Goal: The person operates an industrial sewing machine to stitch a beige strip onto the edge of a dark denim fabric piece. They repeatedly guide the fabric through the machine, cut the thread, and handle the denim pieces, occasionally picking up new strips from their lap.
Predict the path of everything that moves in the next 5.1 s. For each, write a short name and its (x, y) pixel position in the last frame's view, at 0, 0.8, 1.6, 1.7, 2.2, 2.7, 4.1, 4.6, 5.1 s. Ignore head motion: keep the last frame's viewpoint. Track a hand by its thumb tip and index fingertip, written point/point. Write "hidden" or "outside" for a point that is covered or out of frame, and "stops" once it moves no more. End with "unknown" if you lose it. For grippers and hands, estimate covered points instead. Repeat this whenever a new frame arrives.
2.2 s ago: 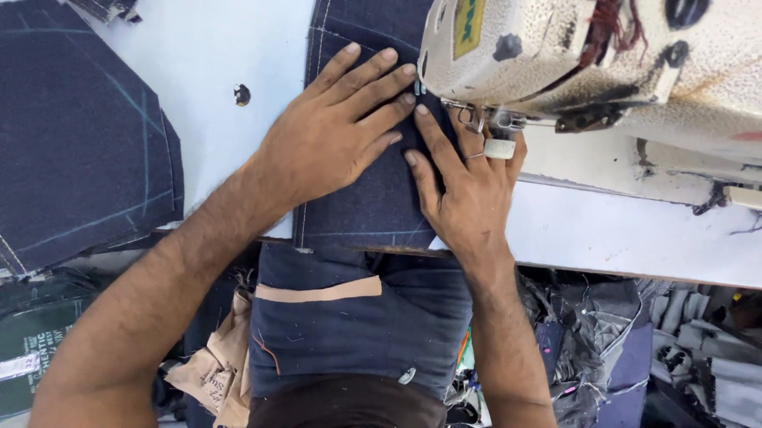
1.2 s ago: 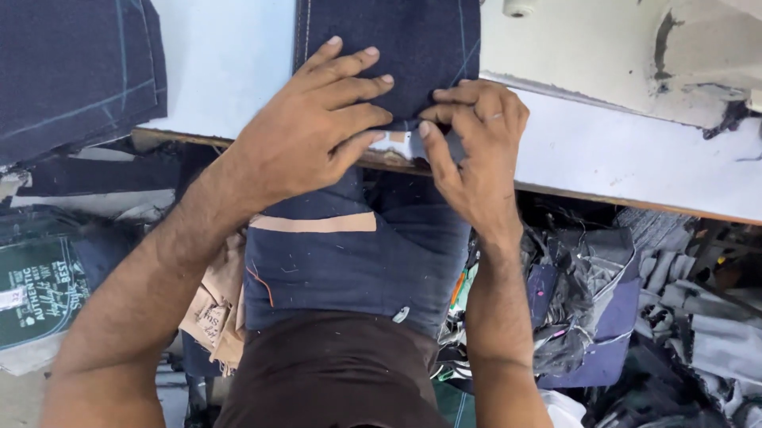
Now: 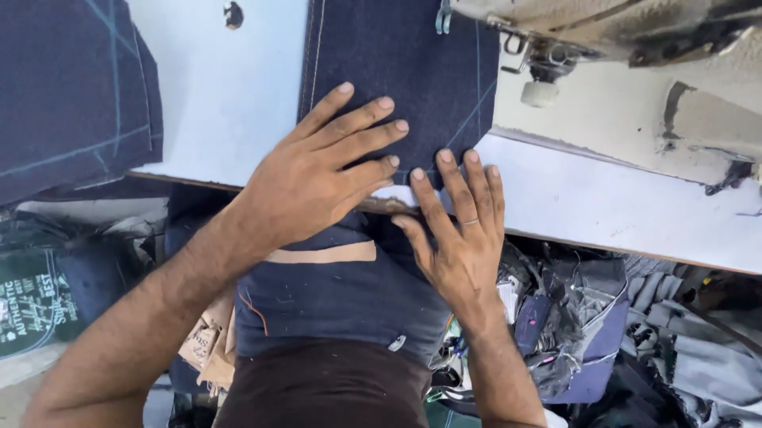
dark denim pocket piece: (405, 74) outside hidden hidden hidden hidden hidden hidden outside
beige fabric strip: (319, 254) (319, 254) (319, 254) (319, 254) (306, 259) (309, 255) (317, 276) (315, 259) (417, 142)
left hand: (380, 188)/(390, 168) (413, 69)/(416, 49) unknown
right hand: (398, 217)/(415, 178) (425, 117)/(453, 69) (445, 156)/(456, 132) (402, 219)/(407, 212) (330, 259)/(325, 249) (331, 257)/(333, 251) (338, 278)/(333, 270) (357, 267)/(355, 257) (415, 208)/(436, 182)

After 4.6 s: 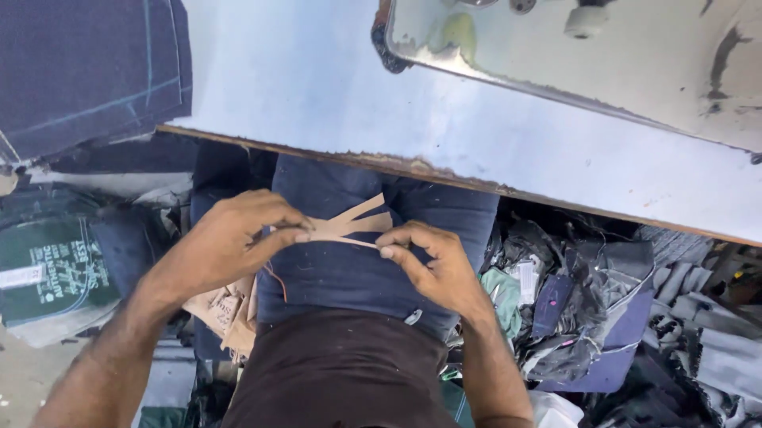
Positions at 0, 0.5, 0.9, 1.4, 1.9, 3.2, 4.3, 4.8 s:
dark denim pocket piece: (83, 65) (83, 65) (83, 65) (83, 65) (73, 27) (469, 131) (452, 125) (453, 122)
beige fabric strip: (343, 240) (459, 118) (457, 121) (464, 108) (475, 118) hidden hidden hidden
left hand: (304, 241)/(305, 230) (473, 44)/(474, 4) (476, 13)/outside outside outside (482, 60)/(497, 29) (481, 42)/(495, 18) (485, 29)/outside
right hand: (385, 251)/(382, 242) (449, 191)/(473, 163) (454, 104)/(472, 52) (458, 109)/(474, 56) (467, 118)/(484, 65) (449, 150)/(488, 95) (432, 167)/(473, 102) (430, 167)/(474, 100)

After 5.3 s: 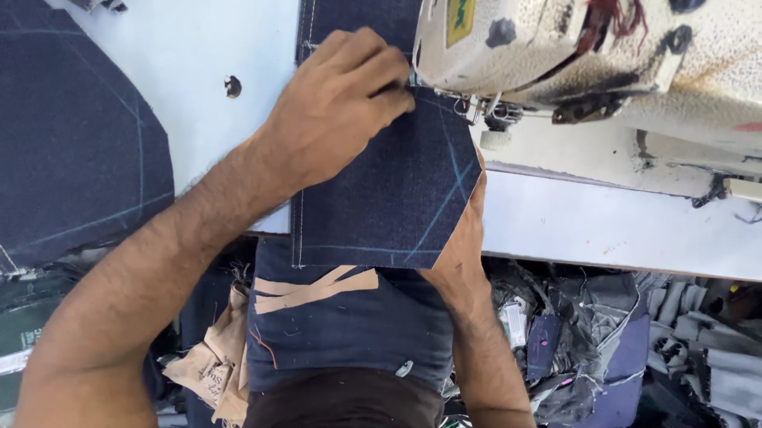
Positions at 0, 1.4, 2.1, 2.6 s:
dark denim pocket piece: (381, 181) (376, 155) (372, 130) (369, 122)
beige fabric strip: hidden (382, 244) (378, 227) hidden
left hand: (397, 113)/(405, 93) (382, 131)/(393, 99) (350, 200)/(367, 182) (355, 224)/(369, 199)
right hand: (376, 214)/(404, 155) (402, 152)/(412, 111) (392, 245)/(391, 224) (381, 244)/(386, 218)

